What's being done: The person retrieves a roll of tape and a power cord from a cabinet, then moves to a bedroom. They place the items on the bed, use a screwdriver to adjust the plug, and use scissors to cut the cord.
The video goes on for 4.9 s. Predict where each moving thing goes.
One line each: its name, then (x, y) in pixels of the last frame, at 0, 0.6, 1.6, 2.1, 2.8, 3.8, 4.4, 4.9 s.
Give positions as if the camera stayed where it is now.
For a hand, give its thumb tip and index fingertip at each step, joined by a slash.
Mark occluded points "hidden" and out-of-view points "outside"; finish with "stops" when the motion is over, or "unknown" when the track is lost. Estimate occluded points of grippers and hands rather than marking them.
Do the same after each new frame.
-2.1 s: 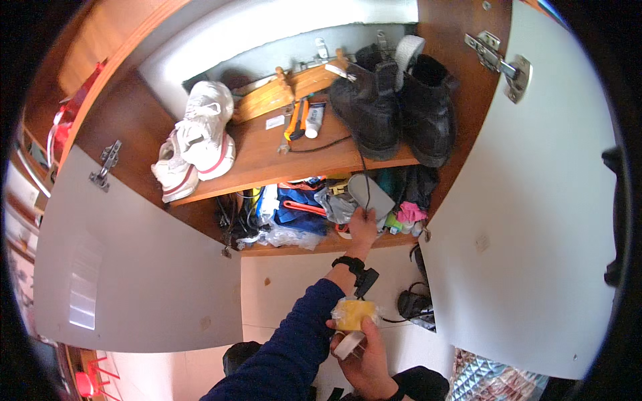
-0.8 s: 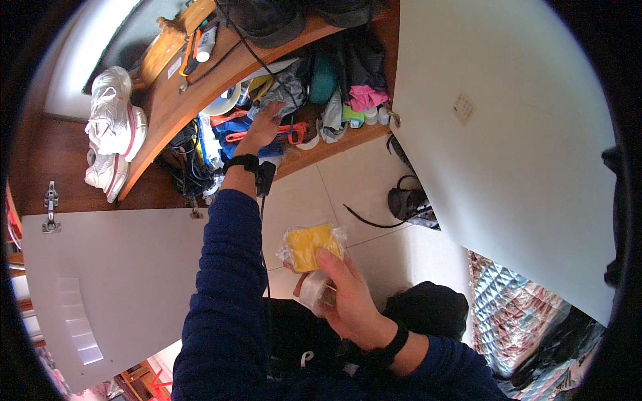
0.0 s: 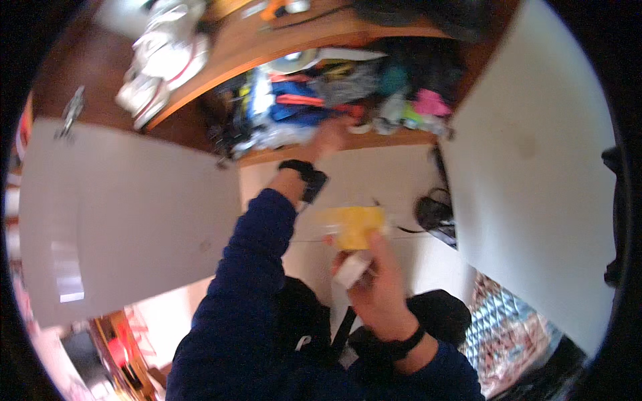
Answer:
yellow tape roll in clear wrap: (356, 228) (360, 213) (347, 209) (346, 210) (349, 213) (358, 213) (363, 211) (368, 214)
white plug adapter: (352, 270) (362, 253) (349, 246) (344, 248) (345, 252) (358, 252) (364, 250) (368, 251)
left hand: (345, 134)/(354, 123) (340, 179)/(348, 204) (324, 178)/(332, 189) (313, 173)/(317, 191) (317, 171)/(322, 185) (329, 176)/(334, 189) (336, 177)/(343, 197) (340, 174)/(339, 170)
right hand: (374, 231)/(349, 227) (384, 210)/(353, 208) (366, 206)/(341, 207) (361, 210)/(339, 210) (366, 216)/(343, 212) (381, 212)/(352, 211) (386, 210)/(354, 209) (388, 213)/(361, 213)

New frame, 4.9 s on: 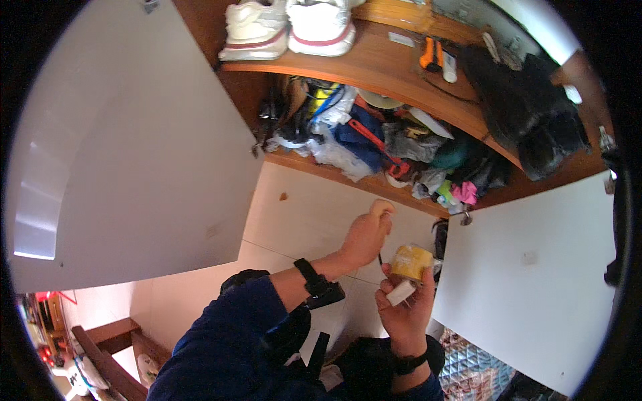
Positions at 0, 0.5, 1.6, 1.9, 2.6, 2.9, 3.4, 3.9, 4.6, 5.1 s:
wooden cabinet door with white inner face: (125, 160) (125, 160) (132, 113) (157, 81) (295, 74) (277, 66) (77, 44) (77, 44) hidden hidden
wooden cabinet door with white inner face: (527, 276) (527, 276) (550, 283) (557, 284) (508, 176) (470, 129) (470, 129) (470, 129) hidden hidden
left hand: (386, 217)/(386, 213) (391, 224)/(389, 213) (48, 220)/(47, 174) (96, 251)/(103, 168) (415, 13)/(373, 112) outside/(415, 74) unknown

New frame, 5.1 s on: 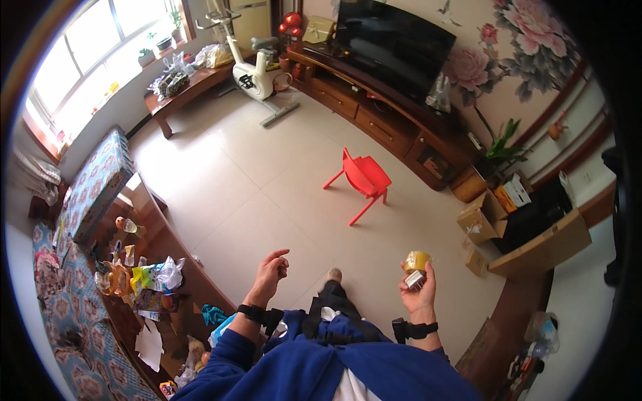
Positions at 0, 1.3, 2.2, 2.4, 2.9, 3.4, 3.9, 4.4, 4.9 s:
yellow tape roll in clear wrap: (417, 262) (336, 75) (343, 71) (335, 80) (327, 107) (323, 107) (331, 109) (336, 110) (337, 110)
white plug adapter: (414, 280) (336, 81) (339, 72) (329, 80) (323, 109) (318, 111) (326, 112) (331, 112) (332, 112)
left hand: (282, 259)/(288, 251) (268, 86)/(271, 90) (307, 78)/(307, 81) (321, 85)/(320, 87) (331, 99)/(336, 94) (329, 104)/(335, 98) (331, 107)/(336, 100) stops
right hand: (430, 262)/(417, 259) (343, 73)/(337, 76) (348, 69)/(346, 72) (337, 79)/(335, 81) (328, 104)/(325, 109) (323, 103)/(319, 110) (332, 106)/(328, 110) (337, 107)/(334, 112) (338, 107)/(335, 112)

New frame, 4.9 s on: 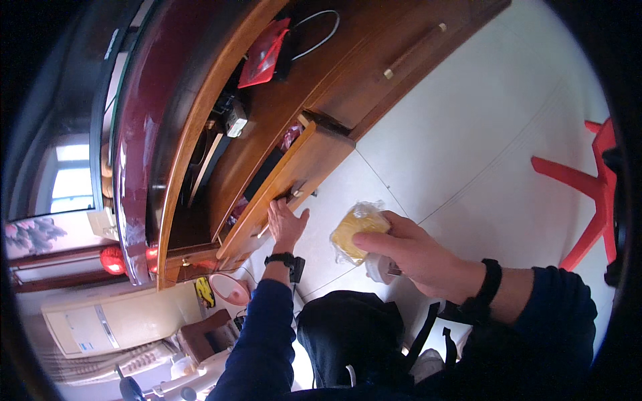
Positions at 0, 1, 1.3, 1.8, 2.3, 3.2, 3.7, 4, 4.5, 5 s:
yellow tape roll in clear wrap: (360, 232) (359, 223) (345, 144) (342, 116) (342, 135) (347, 134) (352, 134) (355, 131) (364, 128) (362, 125)
white plug adapter: (380, 268) (386, 257) (373, 163) (370, 138) (367, 162) (370, 156) (374, 157) (377, 155) (387, 154) (383, 149)
wooden drawer with bar handle: (286, 195) (306, 244) (322, 247) (337, 246) stops
black spiral notebook: (263, 173) (263, 173) (263, 173) (263, 173) (263, 173) (257, 193) (239, 194) (225, 206) stops
clear bag of red decorations: (291, 137) (291, 137) (291, 137) (291, 137) (291, 137) (291, 137) (291, 137) (291, 137) (255, 161) (238, 173)
clear packet of red and white paper cutouts: hidden (251, 222) (251, 222) (251, 222) (261, 219) (244, 211) (245, 211) (260, 229) (245, 236) (245, 236)
left hand: (306, 212)/(283, 199) (330, 273)/(319, 252) (324, 271)/(324, 252) (254, 263)/(254, 260) (255, 245)/(257, 243) (226, 208)/(230, 206) (233, 214)/(237, 212) (262, 261)/(264, 245) (340, 172)/(341, 155) (318, 210)/(325, 199)
right hand: (353, 237)/(360, 233) (358, 221)/(356, 221) (348, 128)/(354, 139) (337, 94)/(339, 113) (333, 114)/(340, 129) (339, 118)/(346, 131) (345, 117)/(350, 131) (352, 112)/(353, 128) (360, 107)/(363, 125) (359, 108)/(363, 121)

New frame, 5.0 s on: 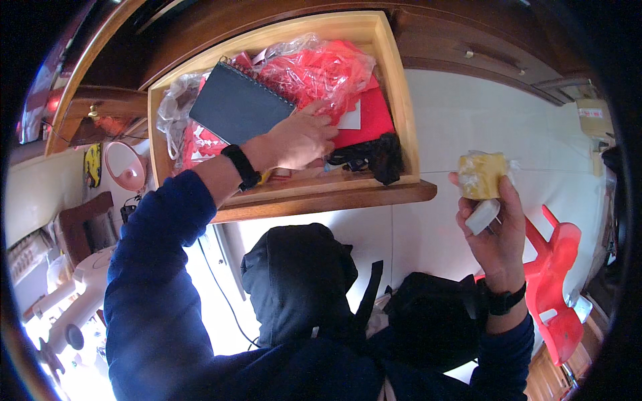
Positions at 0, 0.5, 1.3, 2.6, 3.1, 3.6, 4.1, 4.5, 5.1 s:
coiled black cable with coloured plugs: (349, 156) (368, 146) (331, 108) (310, 104) (305, 93) (303, 111) (287, 121) (278, 121) (270, 114)
left hand: (313, 158)/(327, 150) (343, 152)/(346, 147) (298, 115)/(304, 104) (294, 104)/(286, 88) (308, 89)/(316, 82) (295, 91)/(306, 82) (287, 91)/(316, 89) (278, 88)/(307, 88) (272, 87)/(291, 92)

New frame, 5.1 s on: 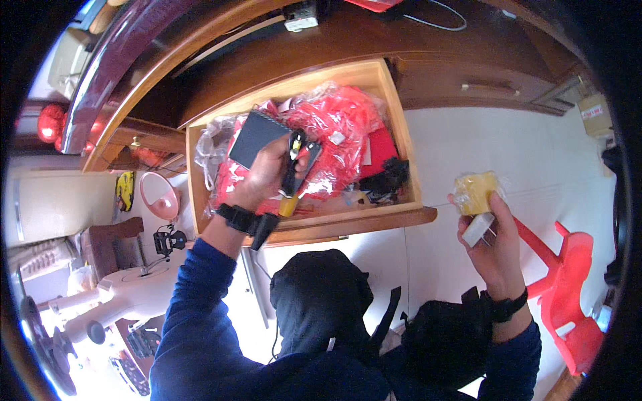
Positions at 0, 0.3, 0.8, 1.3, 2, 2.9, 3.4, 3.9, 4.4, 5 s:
yellow tape roll in clear wrap: (476, 192) (476, 191) (483, 192) (487, 187) (485, 181) (494, 187) (491, 183) (478, 325) (533, 257) (545, 303)
white plug adapter: (478, 230) (477, 227) (484, 229) (488, 221) (488, 217) (495, 225) (492, 221) (464, 345) (519, 273) (533, 317)
wooden drawer with bar handle: (316, 230) (316, 230) (316, 230) (316, 230) (316, 230) (316, 230) (329, 212) (328, 206) (357, 151) (357, 151)
coiled black cable with coloured plugs: (293, 162) (278, 174) hidden hidden (294, 187) (294, 187) (294, 187) hidden hidden hidden
clear bag of red decorations: (336, 130) (336, 130) (338, 141) (327, 149) (296, 164) (329, 140) (340, 122) hidden hidden hidden
stack of red envelopes and paper: (377, 151) (377, 151) (377, 151) (353, 161) (312, 159) (365, 153) (381, 141) (381, 141) hidden hidden
left hand: (294, 138)/(310, 142) (288, 159)/(286, 152) (370, 146)/(385, 124) (334, 154)/(355, 130) (292, 139)/(302, 134) (353, 137)/(372, 119) (360, 228)/(402, 198) (344, 184)/(361, 161) (457, 183)/(467, 159) (472, 138)/(481, 105)
right hand: (495, 193)/(476, 190) (492, 191)/(473, 189) (502, 192)/(480, 192) (505, 186)/(483, 187) (505, 182)/(484, 185) (516, 186)/(492, 188) (513, 191)/(488, 184) (466, 344)/(474, 320) (537, 264)/(530, 252) (552, 314)/(544, 296)

